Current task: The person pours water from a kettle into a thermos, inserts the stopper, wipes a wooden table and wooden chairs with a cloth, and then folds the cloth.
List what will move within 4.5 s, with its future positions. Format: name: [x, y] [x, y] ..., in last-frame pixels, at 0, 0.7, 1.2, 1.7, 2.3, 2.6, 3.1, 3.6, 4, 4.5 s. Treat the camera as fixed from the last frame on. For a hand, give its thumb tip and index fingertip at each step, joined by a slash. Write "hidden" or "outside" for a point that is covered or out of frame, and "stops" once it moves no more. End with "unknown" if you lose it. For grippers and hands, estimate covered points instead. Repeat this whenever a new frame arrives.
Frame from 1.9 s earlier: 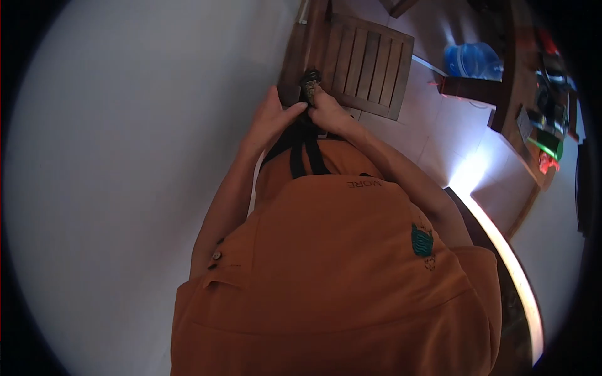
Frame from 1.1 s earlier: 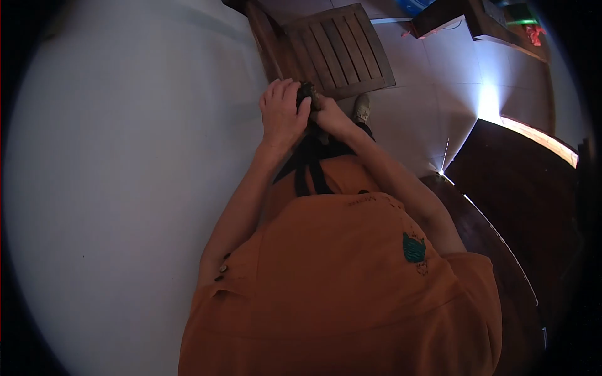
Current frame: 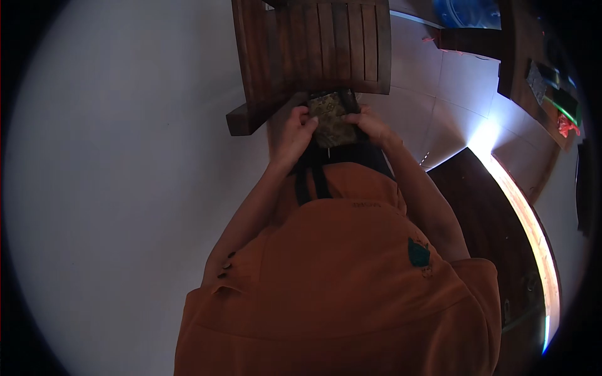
olive patterned cleaning cloth: [332, 119] [328, 71] [321, 74] [303, 35] [353, 24] [354, 53] [353, 71] [369, 13] [374, 24] [375, 54]
left hand: [316, 117]/[312, 110] [315, 124]/[313, 119] [324, 104]/[320, 95] [317, 87]/[314, 79] [329, 89]/[325, 80] [332, 99]/[329, 90] [345, 100]/[343, 94] [349, 96]/[347, 92] [366, 73]/[362, 66] [371, 65]/[373, 54]
right hand: [344, 115]/[339, 112] [324, 95]/[320, 73] [320, 99]/[313, 80] [309, 53]/[297, 42] [342, 40]/[343, 22] [344, 73]/[344, 53] [340, 91]/[341, 71] [358, 30]/[359, 11] [364, 39]/[371, 20] [362, 75]/[370, 57]

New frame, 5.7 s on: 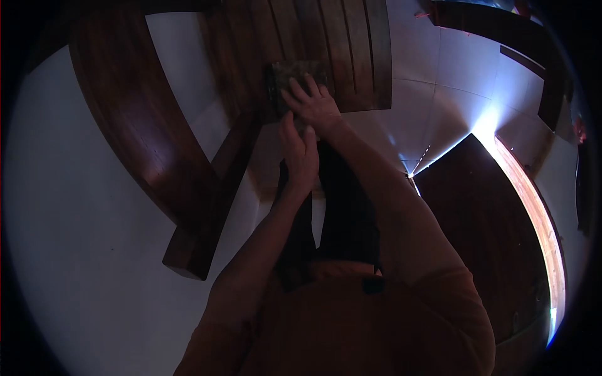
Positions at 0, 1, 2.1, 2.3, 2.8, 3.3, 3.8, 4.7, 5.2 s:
olive patterned cleaning cloth: [299, 87] [353, 169] [215, 327] [170, 326] [124, 290] [167, 219] [165, 242] [210, 325] [237, 328]
left hand: [310, 129]/[290, 113] [312, 222]/[304, 191] [210, 358]/[208, 347] [176, 333]/[169, 321] [131, 299]/[120, 283] [160, 216]/[171, 203] [163, 248]/[169, 232] [185, 327]/[186, 302] [251, 338]/[223, 337]
right hand: [300, 112]/[285, 90] [378, 186]/[379, 175] [281, 327]/[260, 300] [270, 325]/[257, 292] [253, 310]/[245, 276] [283, 310]/[280, 276] [258, 321]/[256, 286] [234, 346]/[224, 319] [248, 330]/[240, 308]

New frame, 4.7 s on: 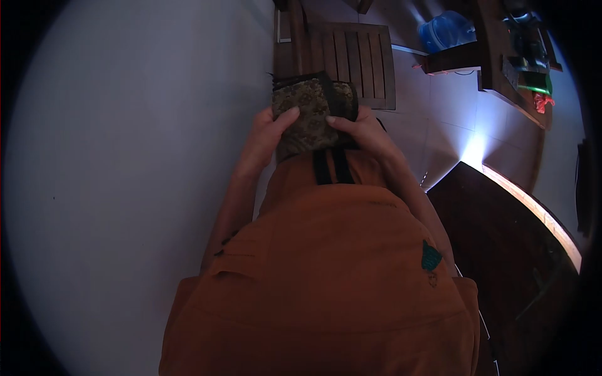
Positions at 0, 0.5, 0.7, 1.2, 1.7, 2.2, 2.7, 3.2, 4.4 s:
olive patterned cleaning cloth: [312, 115] [335, 108] [341, 110] [338, 115] [310, 127] [293, 106] [290, 108] [290, 106] [293, 111]
left hand: [295, 109]/[299, 103] [334, 136]/[326, 110] [326, 129]/[324, 112] [343, 139]/[341, 117] [294, 116]/[298, 106] [277, 104]/[270, 96] [280, 105]/[278, 98] [282, 105]/[283, 99] [283, 107]/[285, 100]
right hand: [331, 118]/[323, 113] [342, 108]/[334, 109] [344, 106]/[335, 110] [344, 119]/[334, 112] [343, 116]/[343, 109] [305, 105]/[307, 97] [296, 106]/[299, 97] [295, 107]/[300, 96] [299, 112]/[298, 112]

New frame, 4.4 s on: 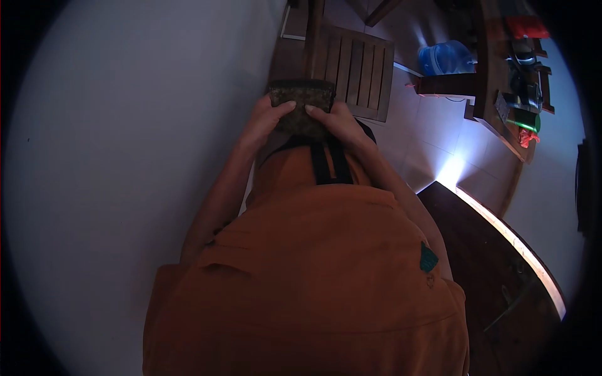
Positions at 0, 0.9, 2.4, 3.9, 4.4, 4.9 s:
olive patterned cleaning cloth: [301, 107] [299, 102] [299, 104] [299, 106] [303, 108] [317, 110]
left hand: [293, 101]/[294, 94] [291, 98]/[294, 95] [294, 100]/[296, 95] [295, 100]/[295, 94] [291, 102]/[292, 98] [291, 102]/[289, 108]
right hand: [309, 109]/[305, 109] [306, 99]/[308, 101] [307, 103]/[310, 106] [305, 107]/[313, 110] [312, 106]/[309, 108] [325, 110]/[321, 110]

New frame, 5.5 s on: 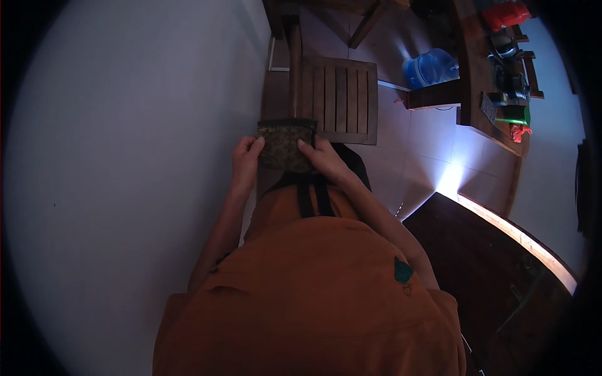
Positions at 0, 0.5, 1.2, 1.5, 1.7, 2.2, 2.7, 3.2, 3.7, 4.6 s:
left hand: [262, 138]/[262, 145] [272, 137]/[273, 138] [274, 140]/[277, 135] [275, 143]/[277, 138] [277, 144]/[278, 137] [276, 143]/[279, 137] [278, 151]/[281, 145] [269, 143]/[270, 136] [276, 141]/[278, 133] [280, 156]/[281, 149]
right hand: [299, 141]/[294, 142] [301, 143]/[297, 142] [297, 144]/[294, 141] [295, 144]/[294, 144] [295, 143]/[296, 143] [297, 146]/[296, 146] [300, 151]/[296, 150] [290, 143]/[293, 142] [289, 137]/[292, 137] [298, 153]/[298, 156]

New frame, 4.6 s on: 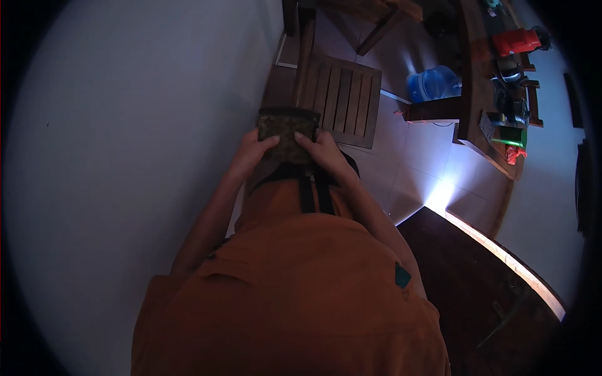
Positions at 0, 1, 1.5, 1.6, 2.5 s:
olive patterned cleaning cloth: [287, 135] [285, 121] [286, 112] [285, 108] [304, 14]
left hand: [278, 137]/[280, 131] [277, 121]/[278, 115] [281, 112]/[282, 105] [282, 107]/[284, 102] [296, 9]/[294, 13]
right hand: [297, 136]/[296, 140] [292, 124]/[297, 126] [293, 112]/[296, 114] [294, 109]/[298, 111] [311, 12]/[313, 18]

